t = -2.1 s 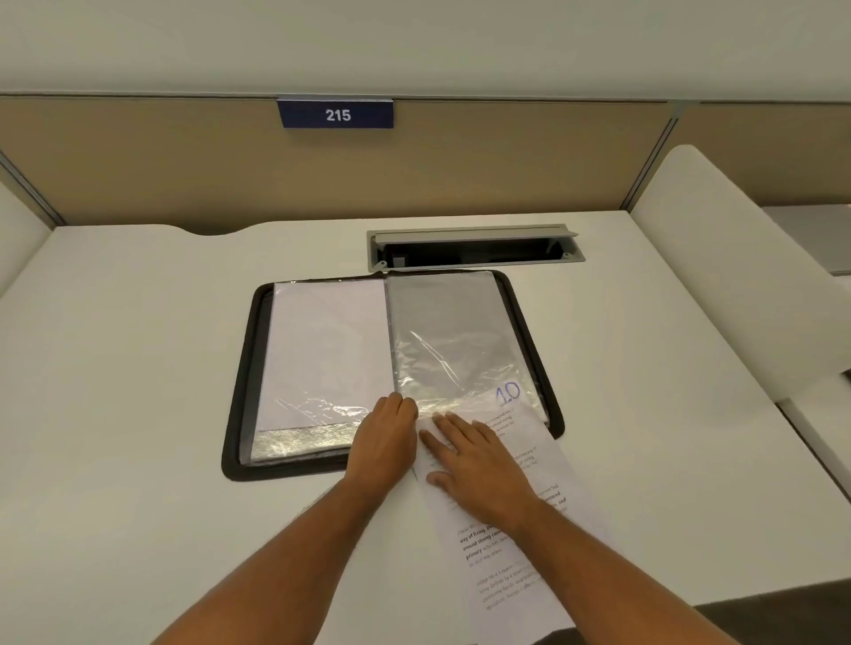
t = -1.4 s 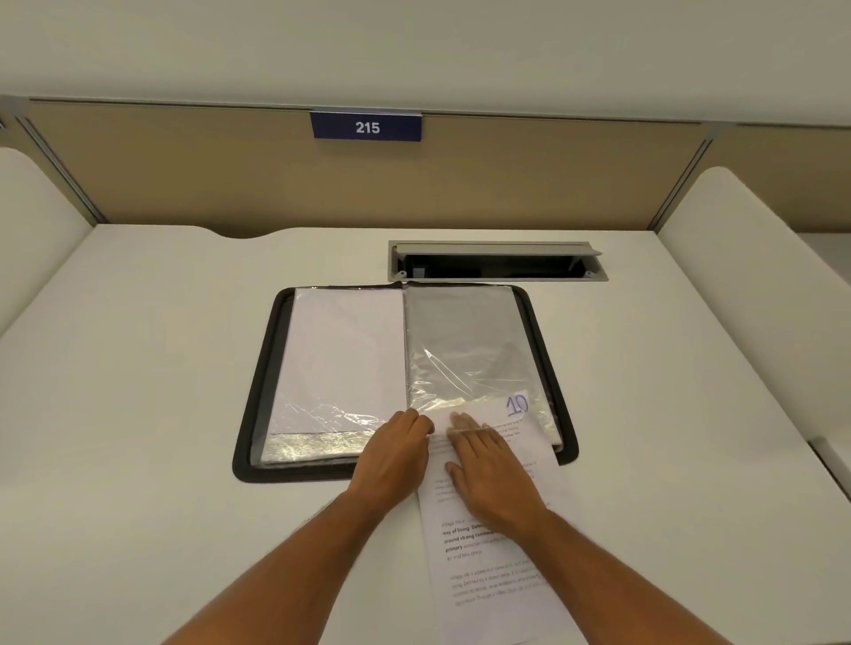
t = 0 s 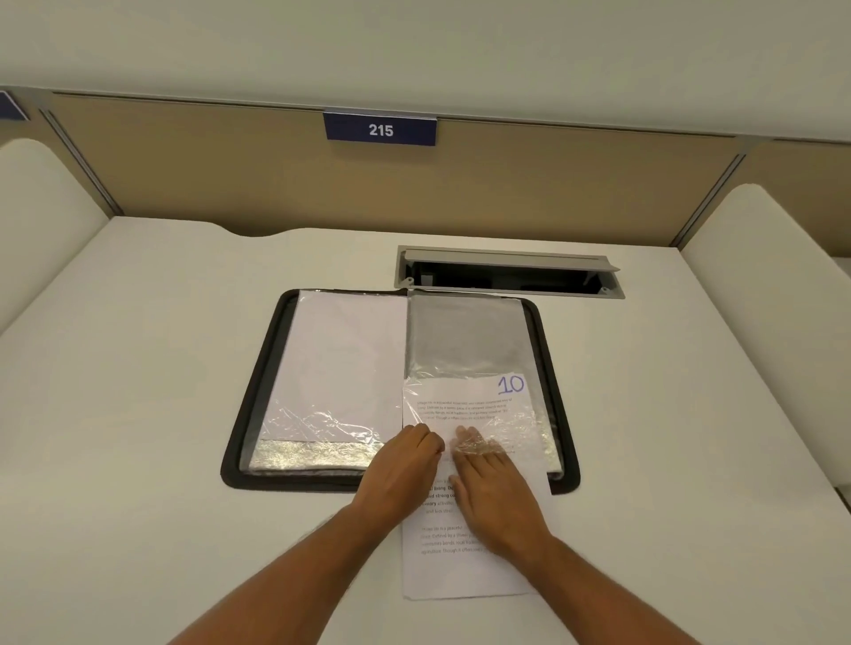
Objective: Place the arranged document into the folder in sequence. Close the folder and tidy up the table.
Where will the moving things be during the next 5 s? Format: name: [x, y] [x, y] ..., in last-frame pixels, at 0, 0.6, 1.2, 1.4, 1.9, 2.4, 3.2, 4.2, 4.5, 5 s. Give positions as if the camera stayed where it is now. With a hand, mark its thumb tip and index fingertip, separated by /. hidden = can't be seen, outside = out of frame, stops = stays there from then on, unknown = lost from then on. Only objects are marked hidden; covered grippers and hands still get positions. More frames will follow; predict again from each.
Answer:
printed sheet numbered 10: [472, 479] [470, 446] [473, 422] [472, 422] [468, 387] [469, 377] [466, 367] stops
left hand: [435, 455]/[436, 454] [435, 459]/[437, 457] [438, 455]/[445, 452] [443, 458]/[450, 456] [441, 459]/[447, 458] [441, 463]/[446, 457] [448, 456]/[449, 420] [423, 477]/[450, 446] [400, 478]/[414, 445] [282, 439]/[288, 406]
right hand: [453, 475]/[454, 438] [454, 481]/[449, 458] [450, 470]/[450, 435] [458, 487]/[456, 460] [449, 451]/[452, 410] [453, 467]/[451, 465] [483, 469]/[487, 434] [476, 449]/[490, 417] [486, 458]/[510, 425] [430, 431]/[442, 419]

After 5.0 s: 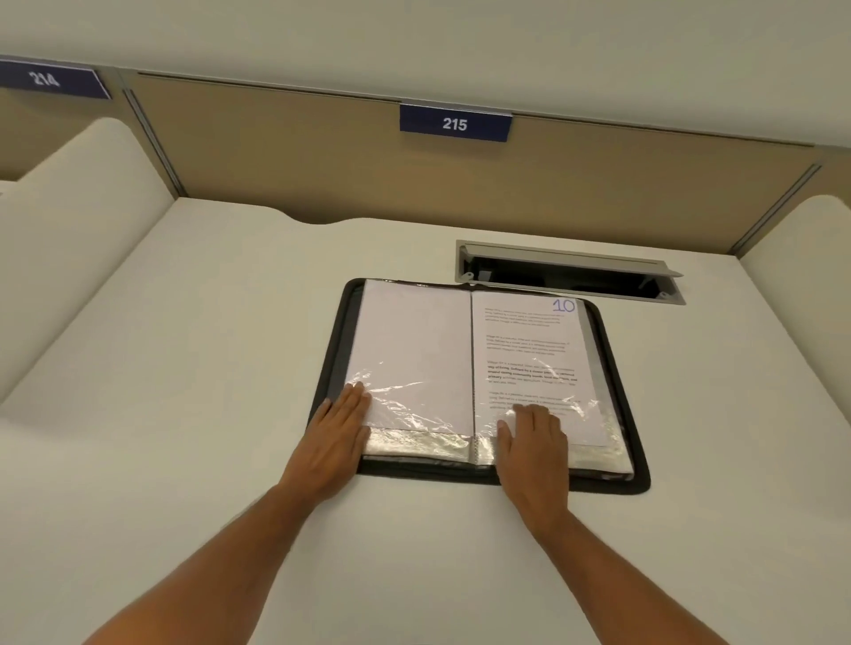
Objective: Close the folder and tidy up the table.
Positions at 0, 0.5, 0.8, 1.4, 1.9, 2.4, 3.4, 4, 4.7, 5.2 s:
left hand: [363, 424]/[363, 392] [317, 421]/[333, 388] stops
right hand: [506, 425]/[516, 414] [343, 436]/[351, 431] [351, 431]/[350, 434] [444, 389]/[444, 390] [651, 430]/[609, 418] [562, 418]/[579, 403] [406, 404]/[400, 404] [651, 450]/[610, 435] [414, 423]/[419, 420] [363, 427]/[364, 428]

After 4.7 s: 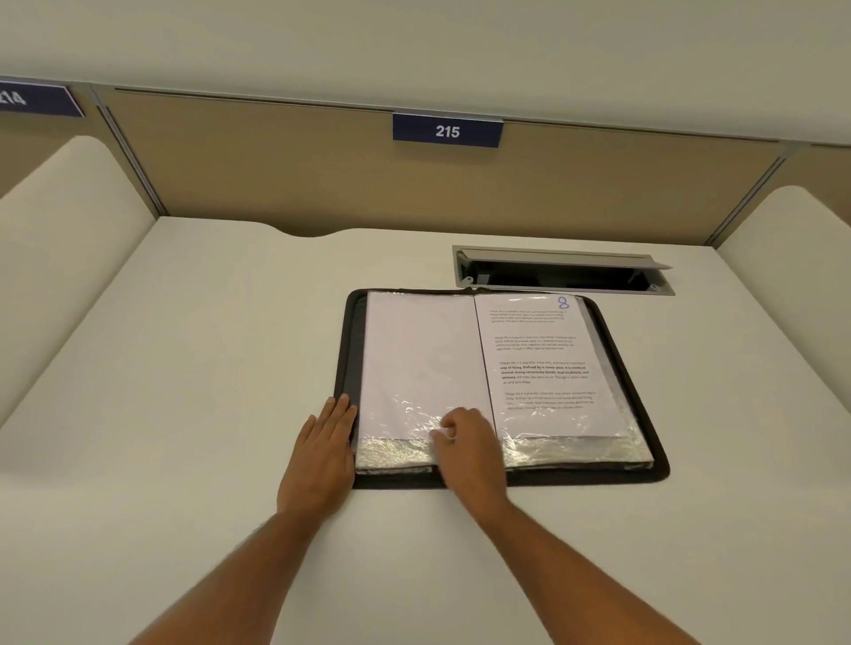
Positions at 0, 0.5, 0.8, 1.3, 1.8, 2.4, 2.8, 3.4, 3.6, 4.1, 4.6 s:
right hand: [438, 432]/[443, 428] [386, 440]/[387, 441] [430, 417]/[429, 418] [526, 413]/[521, 410] [369, 456]/[383, 443] [427, 413]/[424, 414] [574, 409]/[573, 400] [529, 412]/[524, 409] [407, 447]/[396, 441] [392, 439]/[387, 443] [519, 414]/[523, 408]

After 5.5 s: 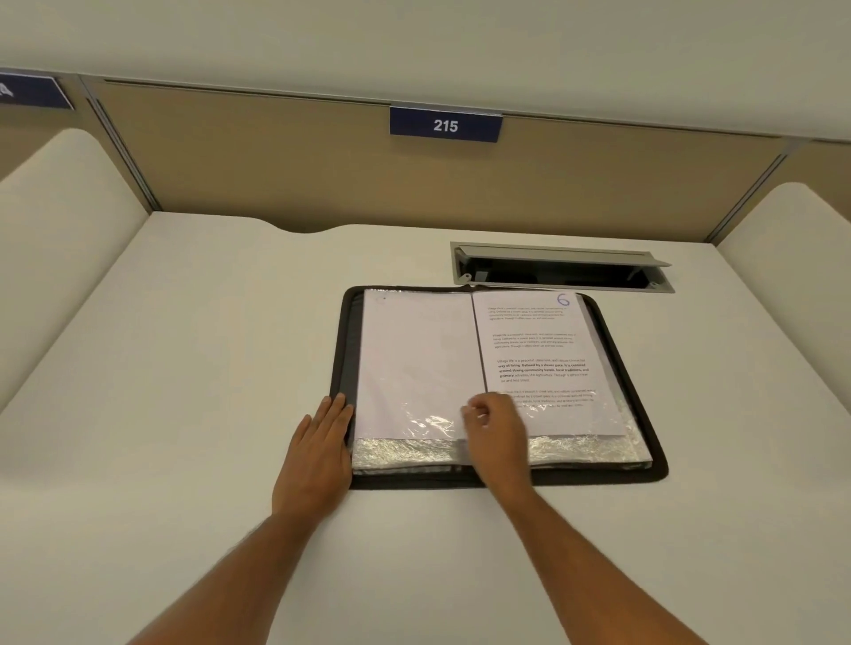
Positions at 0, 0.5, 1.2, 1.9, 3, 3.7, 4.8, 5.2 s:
right hand: [471, 407]/[471, 406] [380, 435]/[384, 429] [526, 396]/[526, 389] [561, 401]/[568, 396] [492, 403]/[491, 400] [607, 409]/[599, 415] [513, 404]/[515, 395] [629, 437]/[625, 436]

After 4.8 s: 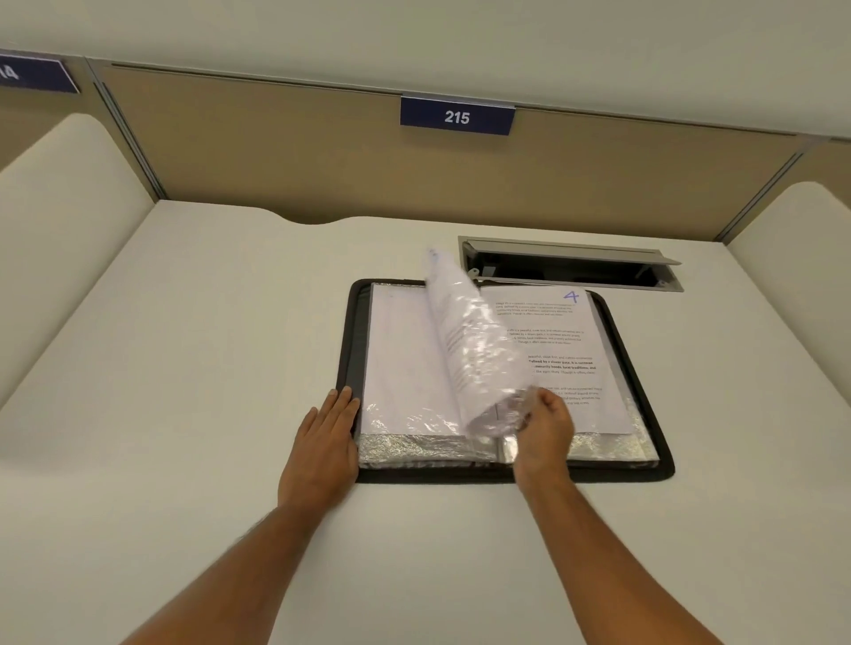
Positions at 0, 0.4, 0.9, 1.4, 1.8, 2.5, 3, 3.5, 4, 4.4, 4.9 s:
right hand: [520, 400]/[523, 392] [637, 436]/[633, 434] [445, 428]/[430, 416] [403, 428]/[401, 433] [516, 394]/[519, 392] [585, 406]/[583, 388] [396, 441]/[399, 440] [505, 401]/[508, 397] [629, 449]/[630, 433] [630, 423]/[632, 430] [631, 459]/[646, 426]

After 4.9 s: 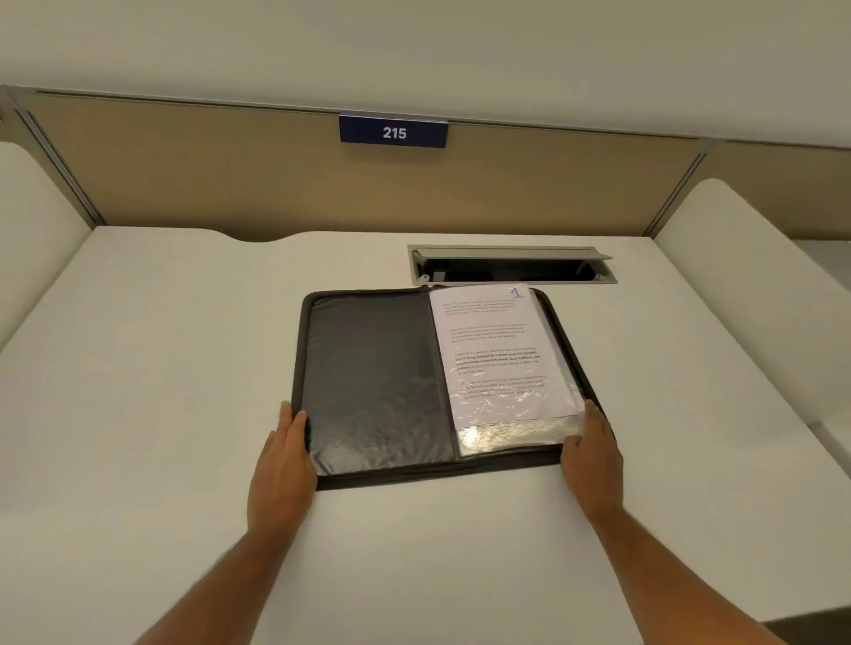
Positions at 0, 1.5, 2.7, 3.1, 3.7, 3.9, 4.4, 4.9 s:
black zip folder with clear sleeves: [444, 382] [505, 373] [539, 370] [525, 368] [502, 385] [498, 402] [497, 425] [494, 428]
left hand: [297, 449]/[298, 414] [418, 373]/[395, 339] [558, 430]/[523, 389] [517, 380]/[491, 349] [492, 401]/[466, 368] [485, 419]/[463, 384] [484, 445]/[461, 406] [440, 385]/[430, 363]
right hand: [577, 440]/[588, 408] [569, 446]/[571, 418] [618, 399]/[607, 388] [560, 378]/[572, 347] [542, 406]/[551, 377] [546, 428]/[545, 395] [541, 455]/[546, 419] [498, 381]/[499, 353]

